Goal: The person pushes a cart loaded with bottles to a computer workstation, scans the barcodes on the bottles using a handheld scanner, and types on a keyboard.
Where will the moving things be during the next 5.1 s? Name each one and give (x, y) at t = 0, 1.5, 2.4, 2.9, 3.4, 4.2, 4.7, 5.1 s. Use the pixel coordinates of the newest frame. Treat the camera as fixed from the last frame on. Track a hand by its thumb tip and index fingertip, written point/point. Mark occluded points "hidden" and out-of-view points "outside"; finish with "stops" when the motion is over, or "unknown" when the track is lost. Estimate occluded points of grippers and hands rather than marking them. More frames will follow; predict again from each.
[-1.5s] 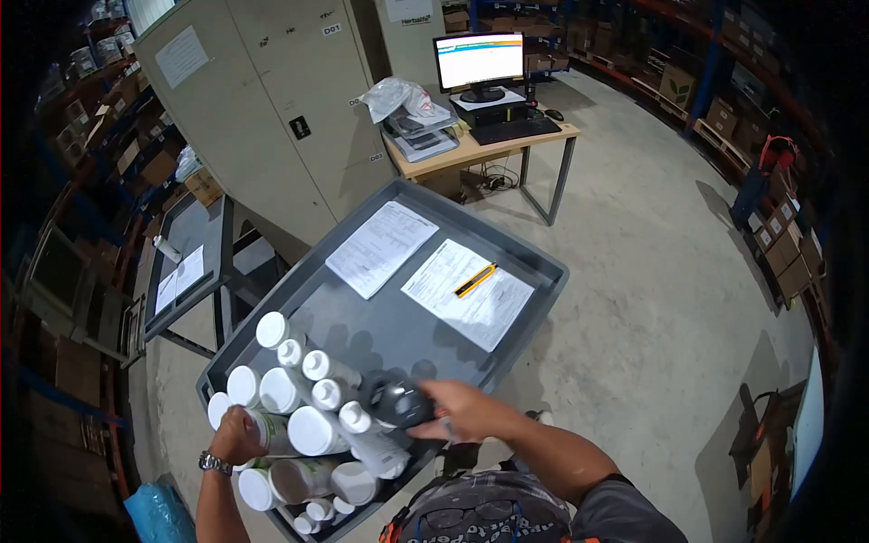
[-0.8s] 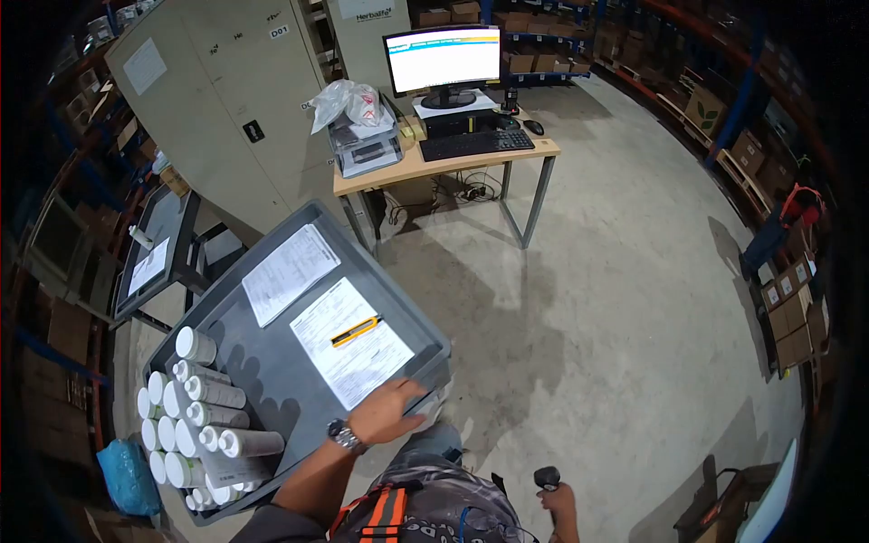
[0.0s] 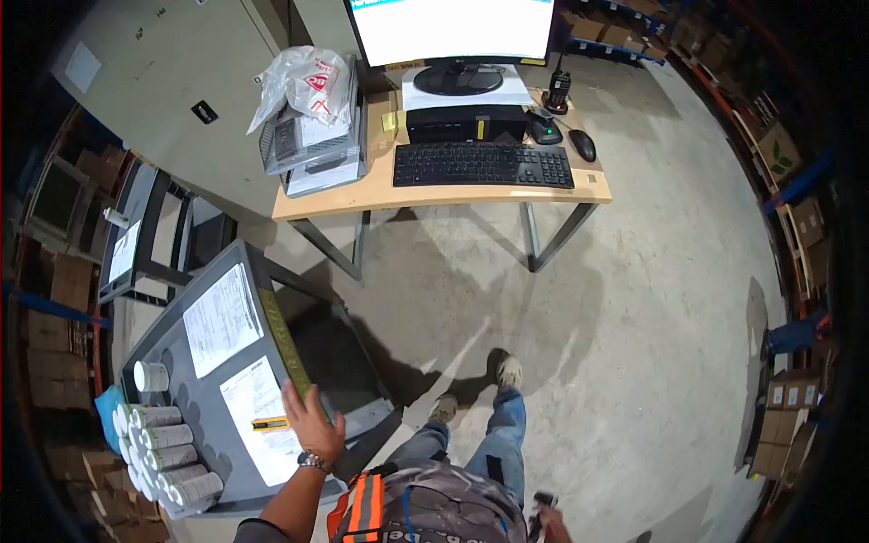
black handheld barcode scanner: (545, 504) (620, 260) (632, 178) (619, 369) (622, 356) (617, 344) (612, 343) (611, 319)
right hand: (536, 504)/(531, 506) (614, 267)/(613, 271) (629, 188)/(631, 193) (611, 375)/(613, 379) (606, 360)/(606, 365) (605, 353)/(603, 358) (602, 345)/(600, 351) (602, 322)/(601, 328)

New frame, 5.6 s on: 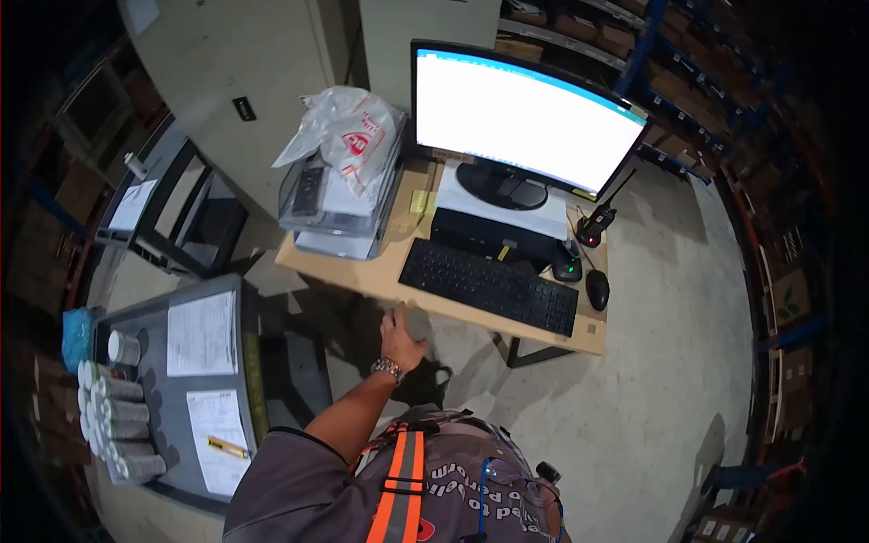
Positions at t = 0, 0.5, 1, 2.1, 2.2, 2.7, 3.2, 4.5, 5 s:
black handheld barcode scanner: (547, 474) (520, 508) (471, 485) (164, 475) (164, 472) (158, 460) (148, 452) (151, 450) (143, 462)
white pen: hidden hidden hidden (176, 478) (176, 475) (168, 460) hidden hidden (158, 478)
left hand: (424, 341)/(400, 304) (381, 509)/(366, 493) outside/(309, 540) (130, 492)/(116, 485) (128, 473)/(109, 466) (135, 481)/(117, 468) stops
right hand: (534, 478)/(536, 482) (509, 516)/(511, 517) (464, 490)/(468, 492) (173, 488)/(173, 479) (173, 486)/(174, 477) (165, 473)/(169, 462) (154, 466)/(157, 456) (158, 464)/(161, 455) (152, 481)/(151, 467)

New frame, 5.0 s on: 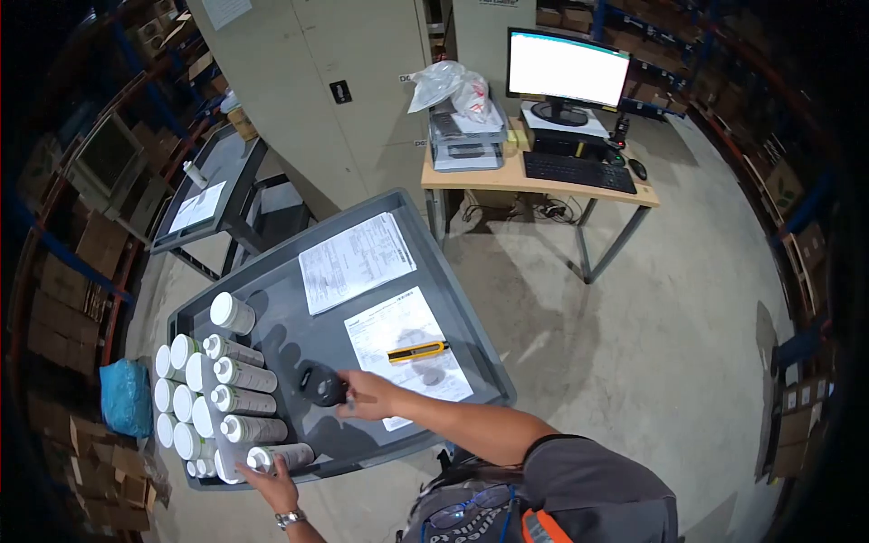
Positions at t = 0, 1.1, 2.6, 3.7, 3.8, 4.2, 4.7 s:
black handheld barcode scanner: (323, 387) (528, 301) (512, 398) (508, 400) (508, 400) (515, 385) (524, 380)
white pen: (350, 402) (606, 220) (605, 193) (593, 171) stops
left hand: (275, 460)/(237, 458) (552, 312)/(543, 310) (533, 402)/(527, 411) (525, 399)/(516, 409) (526, 399)/(518, 409) (536, 389)/(527, 396) (544, 382)/(535, 392)
right hand: (339, 411)/(336, 391) (606, 225)/(605, 207) (604, 195)/(605, 178) (585, 170)/(591, 158) stops

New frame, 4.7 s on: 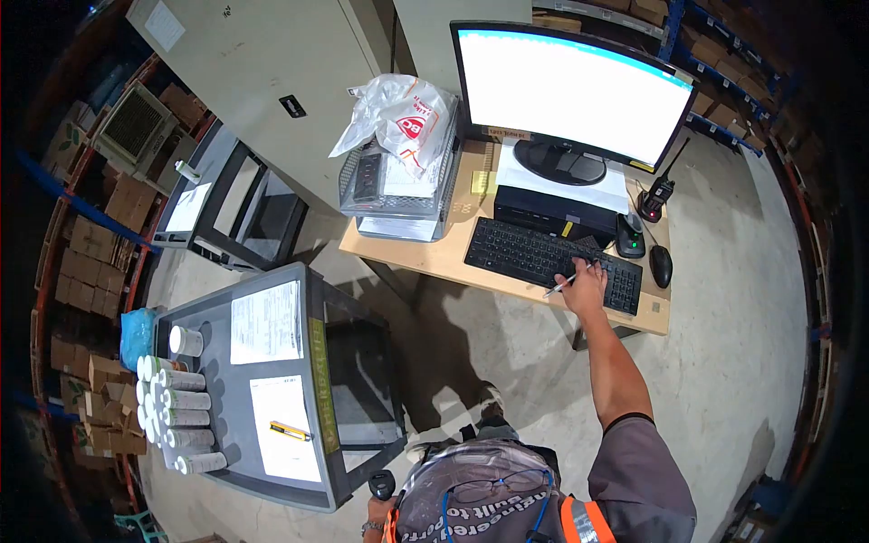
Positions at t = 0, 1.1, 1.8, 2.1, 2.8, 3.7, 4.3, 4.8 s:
black handheld barcode scanner: (382, 485) (381, 482) (382, 481) (381, 481) (381, 471) (227, 447) (180, 489) (177, 480)
white pen: (565, 282) (572, 287) (578, 322) (583, 306) hidden hidden hidden hidden
left hand: (397, 495)/(390, 498) (397, 490)/(388, 495) (399, 486)/(389, 488) (396, 486)/(386, 490) (396, 484)/(380, 466) (238, 462)/(240, 457) (181, 480)/(182, 481) (181, 471)/(182, 465)
right hand: (560, 278)/(576, 259) (564, 287)/(580, 272) (574, 317)/(586, 303) (577, 306)/(589, 291) (526, 311)/(536, 294) (485, 465)/(489, 466) (458, 451)/(465, 455) (461, 475)/(475, 474)

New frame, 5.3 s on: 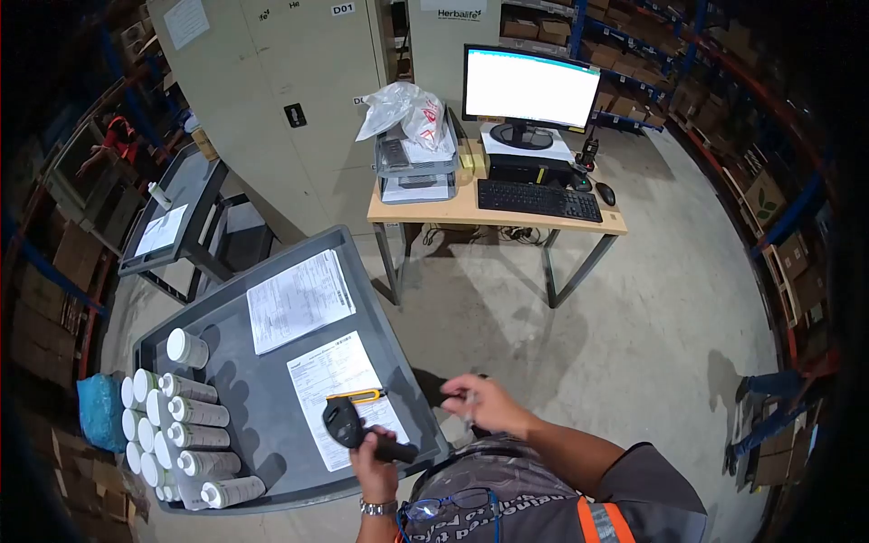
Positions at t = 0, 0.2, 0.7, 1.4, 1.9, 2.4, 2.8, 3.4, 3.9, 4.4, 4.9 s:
black handheld barcode scanner: (349, 426) (393, 409) (359, 418) (274, 469) (243, 438) (246, 438) (247, 438) (240, 436) (236, 444) (241, 428) (243, 430)
white pen: (470, 405) (437, 435) (402, 410) (297, 466) (263, 433) (265, 432) (265, 432) (260, 434) hidden hidden hidden
left hand: (369, 436)/(365, 421) (415, 441)/(407, 412) (394, 466)/(390, 455) outside outside outside outside outside outside outside outside
right hand: (445, 407)/(445, 389) (408, 441)/(398, 416) (383, 440)/(374, 430) (293, 485)/(288, 469) (259, 449)/(257, 439) (263, 446)/(258, 436) (264, 449)/(259, 438) (256, 446)/(251, 434) (256, 448)/(253, 441) (259, 439)/(255, 427) (259, 439)/(258, 432)

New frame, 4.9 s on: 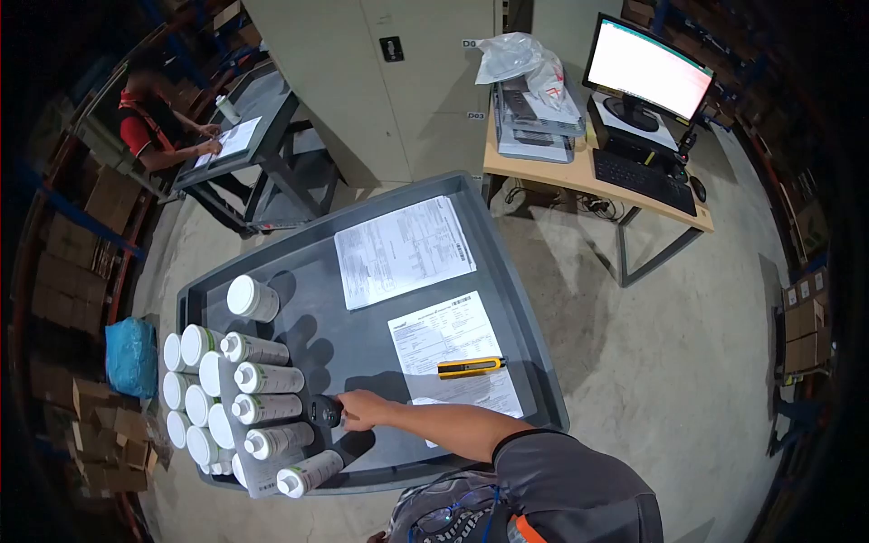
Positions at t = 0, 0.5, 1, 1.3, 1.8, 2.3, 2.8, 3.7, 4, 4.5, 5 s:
black handheld barcode scanner: (324, 410) (339, 404) (345, 451) (395, 474) (582, 379) (624, 324) (620, 320) (475, 427) (390, 447) (336, 423) (332, 429)
white pen: hidden (365, 406) (379, 465) (442, 510) (654, 283) (669, 212) (655, 192) (529, 425) (439, 451) (363, 418) hidden
left hand: (391, 535)/(385, 530) (396, 534)/(386, 534) (401, 513)/(382, 492) (443, 491)/(426, 476) (604, 391)/(598, 382) (641, 342)/(638, 342) (640, 336)/(631, 334) (470, 483)/(445, 466) (299, 487)/(271, 479) (267, 442)/(251, 429) (274, 438)/(254, 428)
right hand: (346, 422)/(342, 412) (358, 422)/(352, 401) (375, 475)/(365, 456) (416, 512)/(411, 479) (649, 279)/(650, 261) (670, 212)/(671, 195) (654, 187)/(658, 182) (483, 451)/(469, 434) (408, 470)/(405, 453) (357, 436)/(349, 421) (356, 440)/(357, 434)

